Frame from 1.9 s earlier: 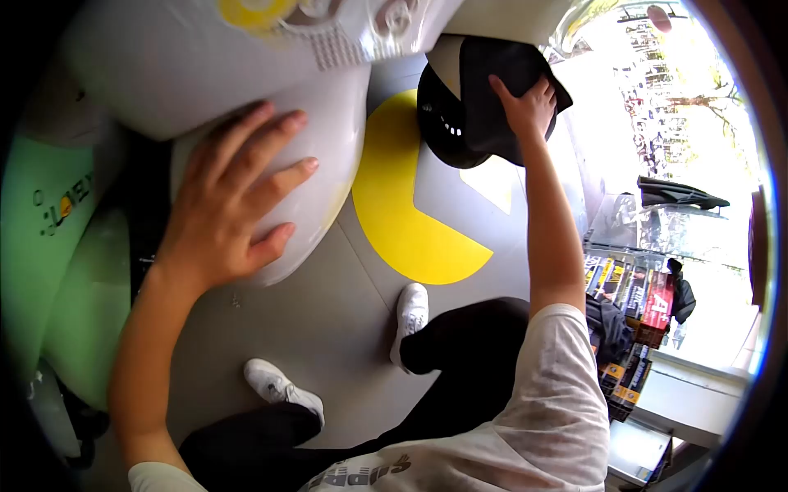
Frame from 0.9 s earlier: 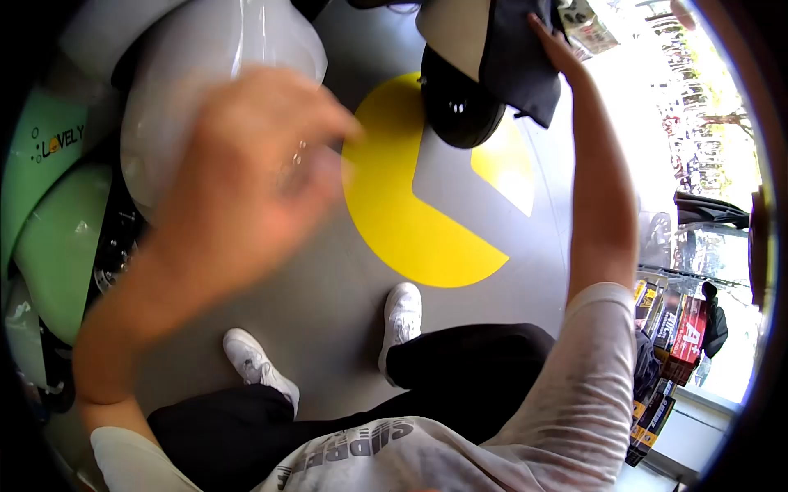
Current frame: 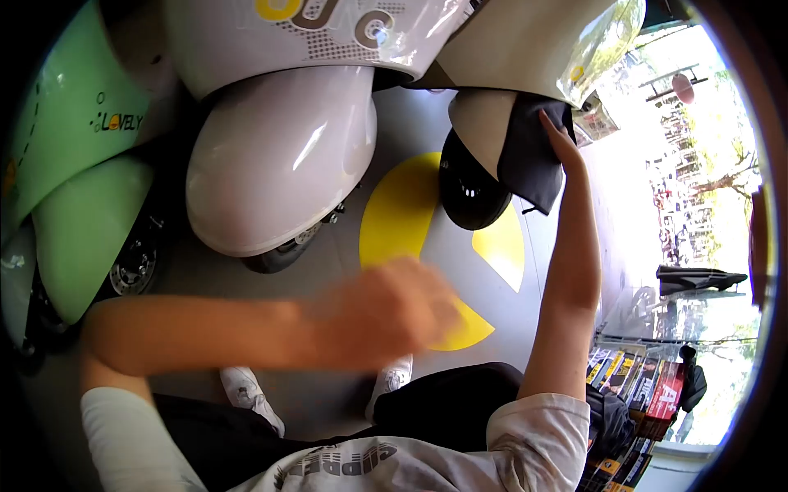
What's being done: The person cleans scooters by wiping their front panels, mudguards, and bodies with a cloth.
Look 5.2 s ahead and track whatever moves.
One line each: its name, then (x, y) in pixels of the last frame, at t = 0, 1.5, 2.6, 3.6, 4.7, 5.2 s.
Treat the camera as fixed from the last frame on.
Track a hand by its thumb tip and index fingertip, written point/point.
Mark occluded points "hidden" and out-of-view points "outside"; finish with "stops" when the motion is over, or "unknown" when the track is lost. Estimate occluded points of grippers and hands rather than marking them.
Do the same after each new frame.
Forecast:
grey and yellow cleaning cloth: (532, 154) (512, 146) (557, 113) (574, 59) (573, 117) (586, 65)
left hand: (432, 345)/(434, 327) (290, 214)/(303, 193) (268, 206)/(272, 169) (270, 205)/(274, 170) unknown
right hand: (535, 114)/(552, 126) (519, 127)/(556, 117) (592, 107)/(621, 99) (555, 55)/(570, 56) (588, 99)/(593, 91) (579, 65)/(596, 48)

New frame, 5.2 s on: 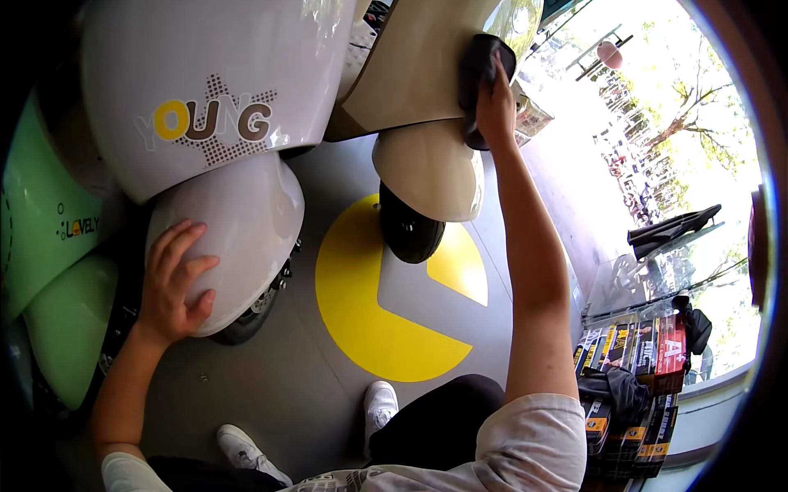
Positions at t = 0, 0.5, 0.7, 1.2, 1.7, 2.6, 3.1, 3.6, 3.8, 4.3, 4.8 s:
grey and yellow cleaning cloth: (483, 74) (490, 90) (489, 101) (455, 77) (424, 41) (469, 63) (447, 57) (466, 78) (446, 94) (390, 104) outside
right hand: (475, 77)/(490, 52) (509, 75)/(498, 71) (496, 77)/(501, 70) (430, 83)/(495, 57) (415, 19)/outside (460, 55)/(506, 10) (428, 35)/(503, 16) (461, 45)/(496, 28) (430, 91)/(474, 46) (359, 117)/(372, 73) outside

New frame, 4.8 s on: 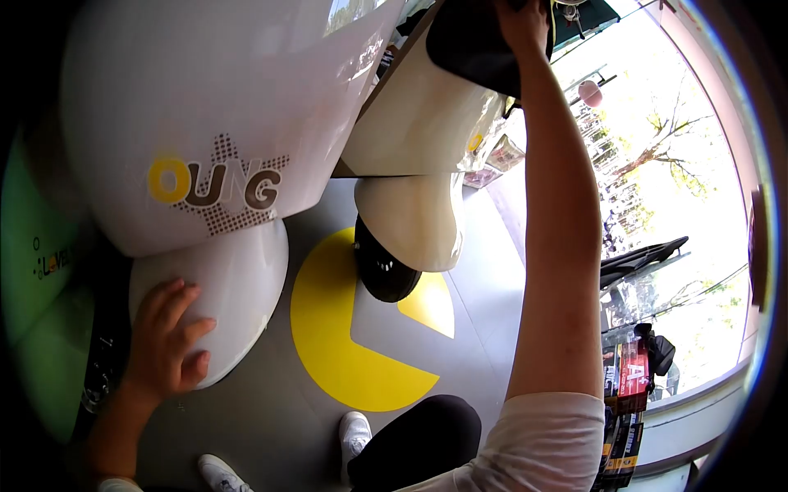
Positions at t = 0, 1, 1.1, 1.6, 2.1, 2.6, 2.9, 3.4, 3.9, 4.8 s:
grey and yellow cleaning cloth: (478, 43) (494, 149) (502, 131) (480, 29) outside outside outside outside outside outside
right hand: outside (509, 126)/(497, 121) (511, 109)/(501, 102) (500, 9)/(505, 1) unknown

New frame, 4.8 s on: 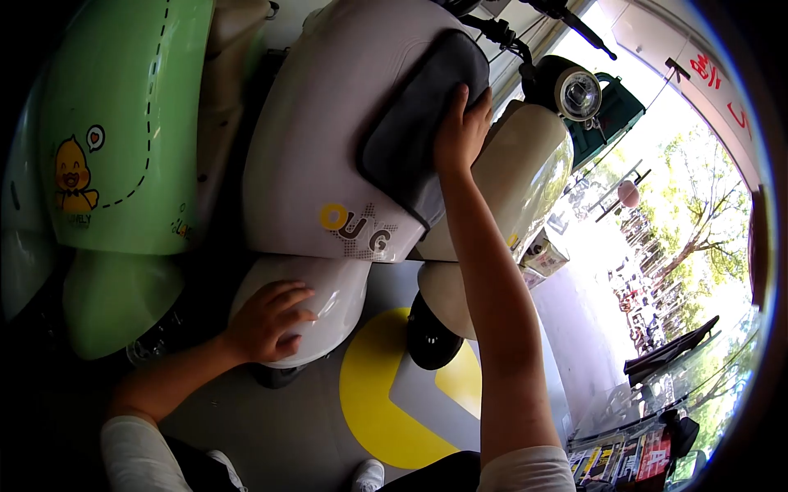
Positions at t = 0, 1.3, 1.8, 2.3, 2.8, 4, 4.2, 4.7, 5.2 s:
grey and yellow cleaning cloth: (419, 123) outside outside outside outside (328, 132) (355, 131) (364, 138) (167, 145)
left hand: (303, 339)/(309, 316) (294, 341)/(302, 317) (295, 338)/(302, 314) (295, 338)/(303, 314) (296, 340)/(305, 316) (390, 245)/(398, 190) (378, 159)/(359, 115) (385, 125)/(393, 69) (106, 91)/(161, 75)
right hand: (467, 89)/(487, 93) outside outside outside outside (340, 117)/(367, 100) (371, 97)/(383, 93) (428, 285)/(431, 267) (420, 327)/(421, 317)

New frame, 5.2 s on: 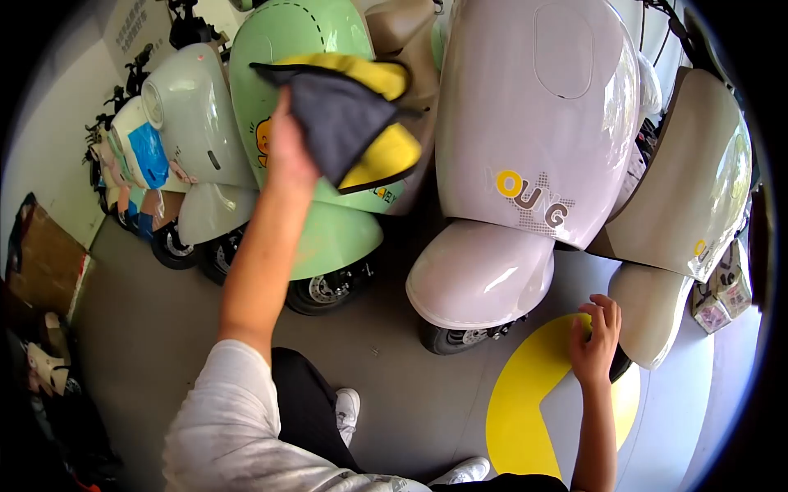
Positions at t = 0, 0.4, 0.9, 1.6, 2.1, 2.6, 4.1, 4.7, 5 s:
grey and yellow cleaning cloth: (347, 117) (204, 90) (292, 105) (309, 42) (286, 41) (258, 132) (382, 197) (370, 178) (356, 113)
left hand: (284, 84)/(327, 69) (190, 98)/(209, 81) (291, 73)/(263, 63) (329, 5)/outside outside/(250, 2) (233, 93)/(239, 98) (396, 202)/(408, 184) (392, 181)/(399, 145) (385, 97)/(384, 61)
right hand: (583, 323)/(586, 310) (583, 325)/(586, 315) (576, 322)/(578, 312) (516, 290)/(528, 268) (562, 277)/(574, 256) (590, 250)/(605, 223) (483, 338)/(487, 297) stops

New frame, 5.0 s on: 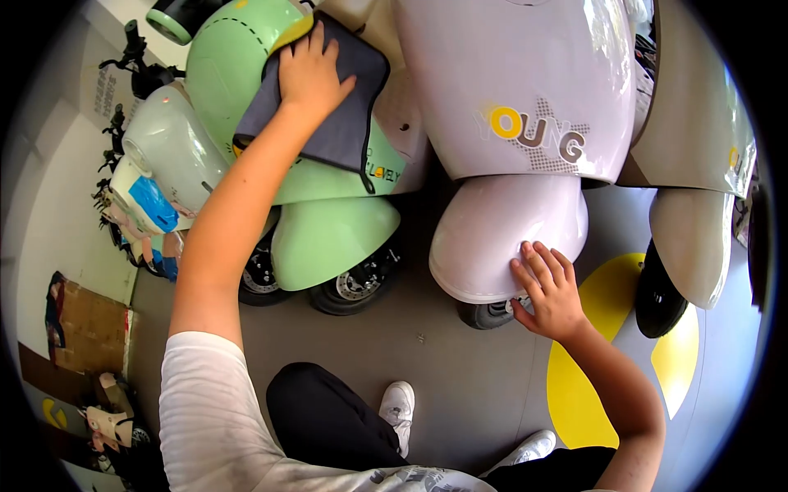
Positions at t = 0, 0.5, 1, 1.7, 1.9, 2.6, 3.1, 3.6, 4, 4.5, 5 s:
grey and yellow cleaning cloth: (323, 101) (259, 45) (230, 72) outside outside outside outside (150, 44) (133, 88) (194, 26) (506, 8)
left hand: (347, 75)/(333, 40) (264, 3)/(225, 1) (182, 49)/(190, 51) unknown

